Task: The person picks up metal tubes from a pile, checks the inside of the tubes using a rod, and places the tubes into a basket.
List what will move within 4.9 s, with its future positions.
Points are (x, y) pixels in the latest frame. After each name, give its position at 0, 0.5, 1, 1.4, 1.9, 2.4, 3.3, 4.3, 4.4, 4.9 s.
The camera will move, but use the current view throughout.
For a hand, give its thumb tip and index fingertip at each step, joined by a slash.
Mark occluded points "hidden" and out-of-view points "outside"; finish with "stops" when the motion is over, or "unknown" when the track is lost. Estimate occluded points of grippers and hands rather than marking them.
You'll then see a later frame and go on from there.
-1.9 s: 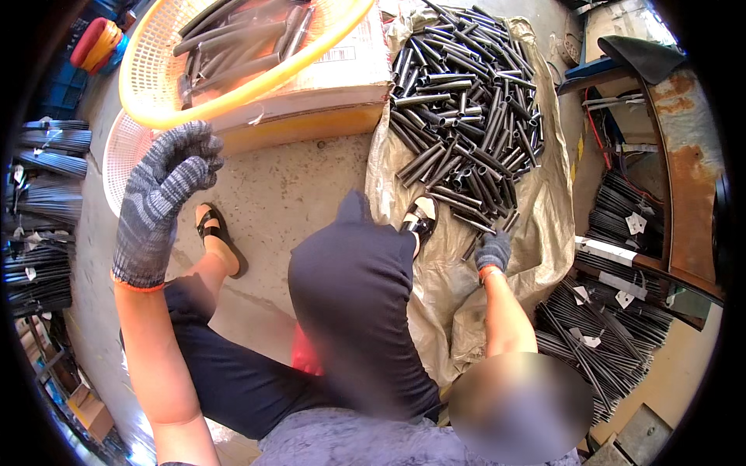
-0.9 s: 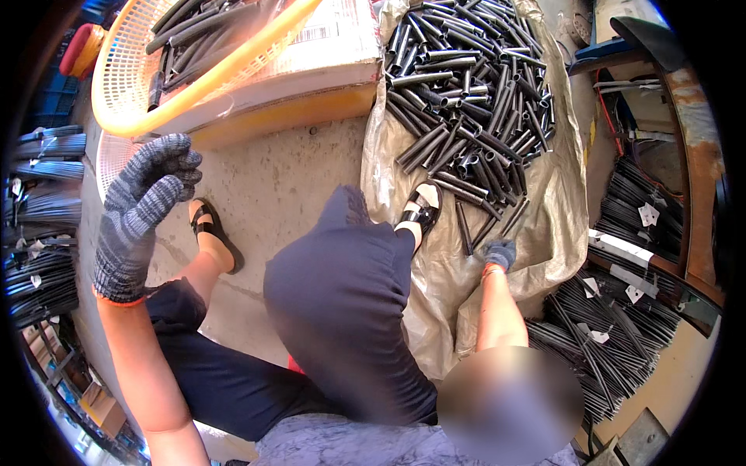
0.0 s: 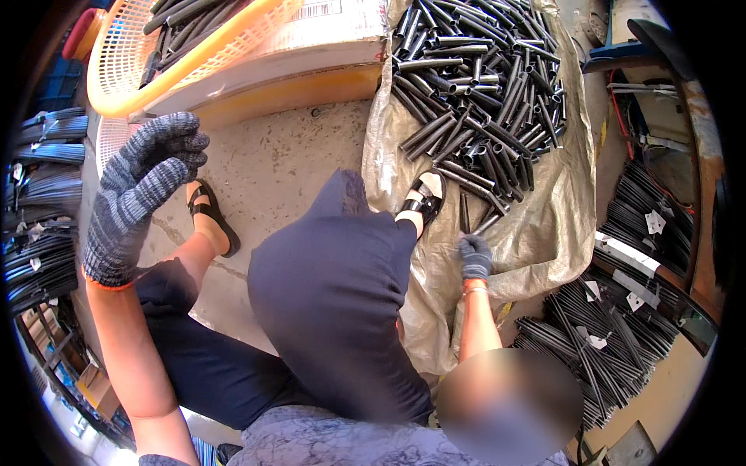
pair of short dark metal tubes: hidden hidden hidden hidden hidden hidden hidden (409, 174) (413, 173) (471, 153)
left hand: (180, 166)/(191, 123) (174, 178)/(182, 132) (187, 185)/(195, 137) (195, 195)/(199, 141) (201, 198)/(208, 145) (203, 192)/(208, 139) (205, 205)/(209, 149) (213, 214)/(217, 151) (211, 214)/(218, 149) (216, 189)/(212, 121)
right hand: (459, 240)/(462, 239) (478, 233)/(482, 229) (451, 230)/(491, 219) (450, 220)/(481, 216) (449, 192)/(471, 186) (462, 118)/(477, 112) (476, 181)/(481, 170) (406, 179)/(416, 175) (404, 177)/(411, 175) (459, 167)/(459, 163)

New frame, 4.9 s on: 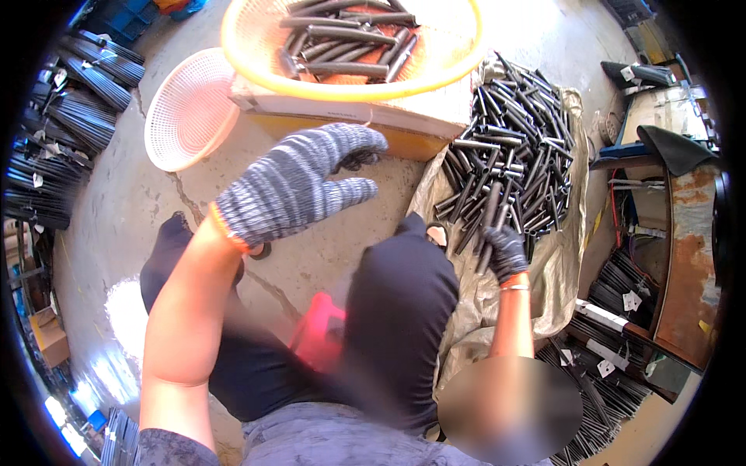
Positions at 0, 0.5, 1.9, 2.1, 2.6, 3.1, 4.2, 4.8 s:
pair of short dark metal tubes: (494, 221) (395, 182) (282, 121) (272, 111) (293, 127) (289, 119) (288, 130) (303, 139)
small flat metal blade: hidden hidden (345, 57) (336, 58) (334, 68) (337, 73) (344, 93) (351, 100)
left hand: (364, 190)/(376, 141) (326, 116)/(364, 65) (320, 123)/(327, 95) (310, 116)/(318, 90) (329, 141)/(336, 109) (327, 142)/(331, 117) (324, 165)/(338, 126) (327, 183)/(354, 139)
right hand: (484, 230)/(483, 228) (373, 180)/(369, 159) (381, 50)/(371, 33) (363, 60)/(355, 48) (343, 84)/(345, 62) (349, 92)/(341, 66) (356, 81)/(351, 66) (370, 69)/(379, 53)

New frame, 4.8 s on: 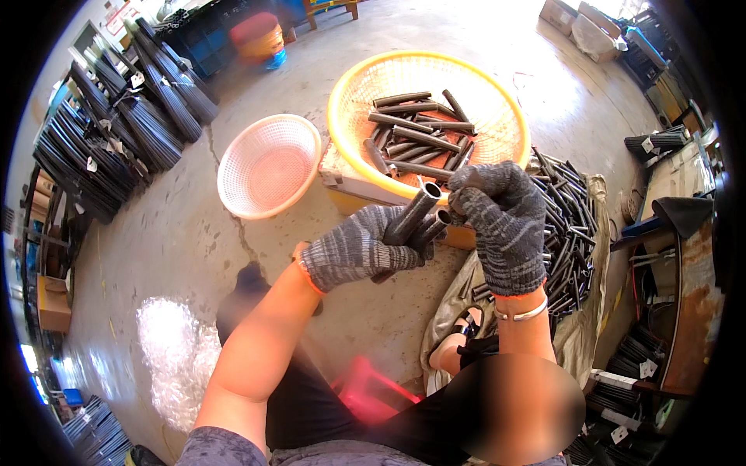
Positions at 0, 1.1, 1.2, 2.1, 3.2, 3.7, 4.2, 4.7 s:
pair of short dark metal tubes: (409, 230) (386, 234) (385, 236) (396, 220) (388, 240) (394, 248) (433, 181) (416, 170)
small flat metal blade: (450, 212) (431, 210) (439, 208) (428, 210) (439, 236) (469, 210) (496, 186) (518, 165)
left hand: (425, 262)/(440, 234) (420, 249)/(419, 212) (411, 234)/(419, 209) (419, 244)/(416, 212) (406, 245)/(409, 186) (414, 272)/(412, 194) (381, 194)/(348, 144) (382, 207)/(366, 167)
right hand: (463, 194)/(470, 184) (438, 221)/(438, 209) (442, 222)/(442, 207) (436, 210)/(437, 202) (448, 231)/(453, 215) (416, 263)/(410, 251) (481, 200)/(489, 185) (522, 166)/(529, 157)

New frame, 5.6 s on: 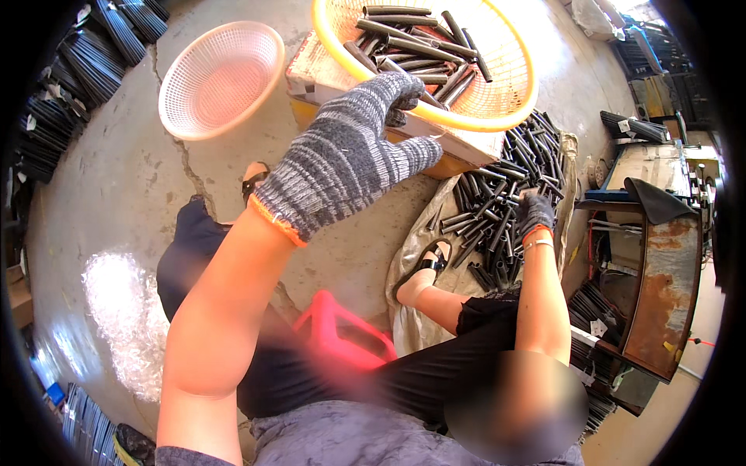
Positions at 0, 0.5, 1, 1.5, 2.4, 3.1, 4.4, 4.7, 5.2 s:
pair of short dark metal tubes: hidden hidden hidden hidden (563, 135) (455, 157) (434, 146) (428, 136) (435, 135)
small flat metal blade: hidden hidden hidden hidden hidden (506, 134) (490, 127) (484, 138) (484, 123)
left hand: (429, 152)/(421, 87) (431, 192)/(434, 124) (450, 207)/(452, 139) (431, 208)/(434, 144) (428, 132)/(455, 86) (463, 191)/(470, 163) (463, 176)/(460, 149) (461, 173)/(463, 135) (473, 169)/(465, 130)
right hand: (527, 189)/(526, 193) (464, 219)/(468, 220) (487, 220)/(491, 223) (487, 209)/(491, 212) (561, 139)/(562, 131) (488, 149)/(491, 134) (493, 141)/(501, 124) (489, 149)/(496, 131) (484, 140)/(490, 119)

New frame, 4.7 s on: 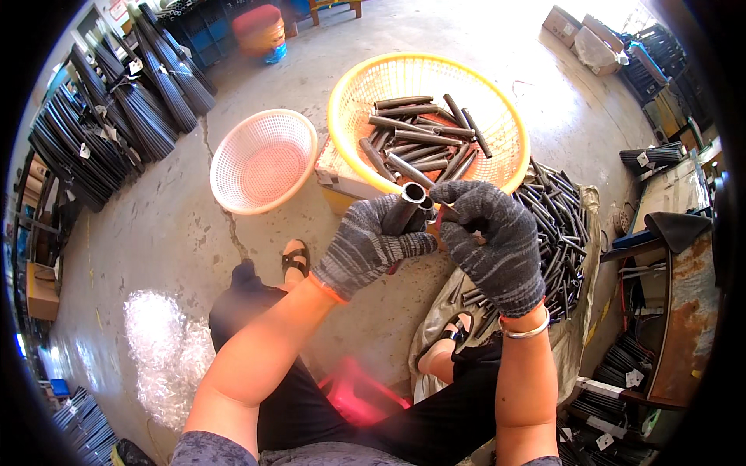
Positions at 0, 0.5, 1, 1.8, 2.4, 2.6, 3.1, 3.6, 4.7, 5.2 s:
pair of short dark metal tubes: (406, 221) (409, 220) (410, 228) (422, 239) (397, 241) (396, 248) (405, 233) (420, 224) (411, 237) (406, 233)
small flat metal blade: (439, 219) (442, 206) (445, 206) (496, 183) (447, 212) (453, 215) (446, 213) (450, 210) (545, 175) (536, 175)
left hand: (432, 248)/(436, 216) (441, 244)/(437, 212) (434, 254)/(439, 230) (429, 276)/(440, 238) (434, 255)/(435, 218) (422, 236)/(435, 212) (430, 254)/(435, 216) (421, 235)/(428, 208) (417, 256)/(436, 226) (413, 255)/(426, 232)
right hand: (446, 227)/(448, 211) (445, 220)/(444, 202) (455, 205)/(455, 198) (508, 179)/(512, 175) (450, 226)/(455, 215) (453, 227)/(460, 216) (448, 228)/(457, 219) (448, 218)/(448, 208) (542, 183)/(550, 176) (530, 180)/(537, 171)

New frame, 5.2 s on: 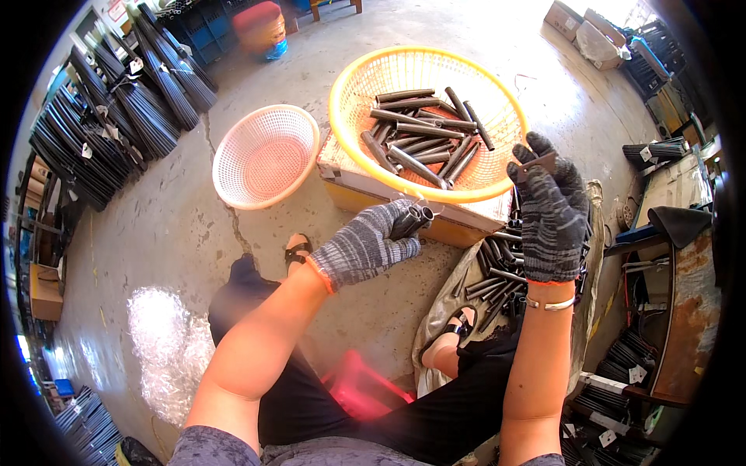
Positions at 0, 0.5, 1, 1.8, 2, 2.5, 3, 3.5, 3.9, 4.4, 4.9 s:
pair of short dark metal tubes: (408, 225) (408, 234) (411, 243) (413, 246) (414, 240) (405, 250) (429, 213) (407, 238) (374, 240) (378, 246) (367, 233)
small flat metal blade: (537, 165) (446, 241) (482, 214) (539, 165) (495, 195) (498, 189) (501, 183) (504, 178) (451, 208) (434, 219) (452, 206)
left hand: (416, 247)/(428, 223) (429, 256)/(441, 224) (429, 265)/(441, 240) (424, 274)/(441, 228) (421, 268)/(439, 217) (418, 275)/(436, 215) (407, 243)/(396, 172) (417, 268)/(427, 237) (403, 241)/(412, 222) (398, 243)/(408, 229) (401, 228)/(413, 211)
right hand: (531, 171)/(538, 162) (435, 257)/(440, 245) (443, 222)/(445, 214) (528, 175)/(527, 169) (494, 207)/(496, 191) (420, 268)/(412, 256) (475, 218)/(482, 205) (499, 190)/(503, 186) (459, 207)/(459, 207) (442, 232)/(442, 217) (448, 225)/(445, 211)

